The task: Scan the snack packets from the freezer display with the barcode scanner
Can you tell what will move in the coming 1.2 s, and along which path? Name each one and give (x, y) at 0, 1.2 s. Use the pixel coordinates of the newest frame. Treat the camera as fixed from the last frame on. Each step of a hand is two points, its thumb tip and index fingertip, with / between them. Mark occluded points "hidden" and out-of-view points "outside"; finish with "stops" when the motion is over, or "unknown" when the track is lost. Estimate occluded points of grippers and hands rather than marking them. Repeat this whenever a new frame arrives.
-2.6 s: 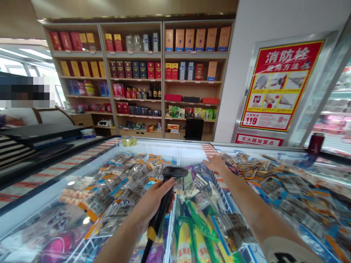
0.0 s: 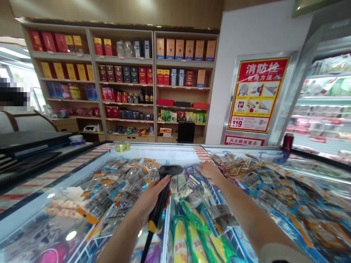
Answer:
right hand: (197, 166)/(200, 164) (217, 212)/(211, 193)

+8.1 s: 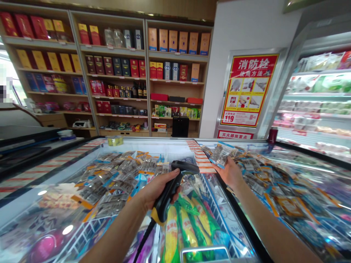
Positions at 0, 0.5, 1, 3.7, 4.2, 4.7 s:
blue-edged clear snack packet: (221, 155) (217, 155) (212, 156) hidden (215, 161) (215, 160)

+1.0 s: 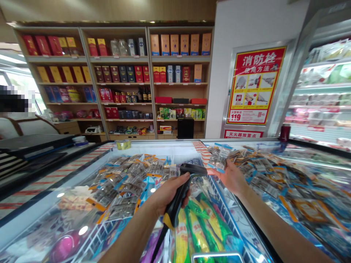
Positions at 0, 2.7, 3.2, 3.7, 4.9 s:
black and yellow barcode scanner: (180, 189) (175, 185) (176, 185) (175, 184) (129, 182)
left hand: (189, 174)/(190, 190) (185, 171)/(183, 185) (185, 172)/(184, 187) (185, 171)/(184, 187) (141, 168)/(136, 182)

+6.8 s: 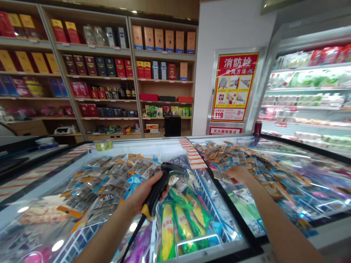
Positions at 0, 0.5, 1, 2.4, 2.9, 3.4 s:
black and yellow barcode scanner: (161, 184) (152, 182) (156, 189) (164, 193) stops
orange-edged clear snack packet: (221, 175) (213, 173) (200, 161) (198, 160) (197, 162) (197, 163)
left hand: (162, 173)/(168, 181) (157, 172)/(161, 181) (161, 178)/(163, 193) (170, 181)/(172, 195) (170, 182)/(173, 196) (170, 181)/(173, 193)
right hand: (223, 173)/(227, 176) (215, 172)/(214, 168) (203, 163)/(202, 157) (204, 161)/(203, 156) stops

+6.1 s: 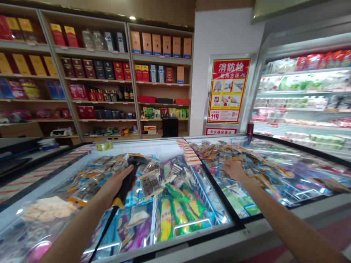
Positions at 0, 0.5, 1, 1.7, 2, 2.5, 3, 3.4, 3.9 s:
black and yellow barcode scanner: (129, 176) (141, 179) (137, 181) (137, 180) (153, 182) (166, 184) (165, 183) (165, 184) (161, 184)
left hand: (135, 168)/(136, 177) (147, 169)/(148, 179) (143, 170)/(144, 181) (142, 170)/(145, 180) (157, 173)/(160, 185) (170, 174)/(172, 186) (169, 174)/(171, 186) (169, 176)/(171, 187) (165, 175)/(168, 186)
right hand: (221, 162)/(221, 162) (223, 177)/(222, 175) (202, 167)/(197, 162) (201, 158)/(201, 155) (205, 156)/(202, 153) stops

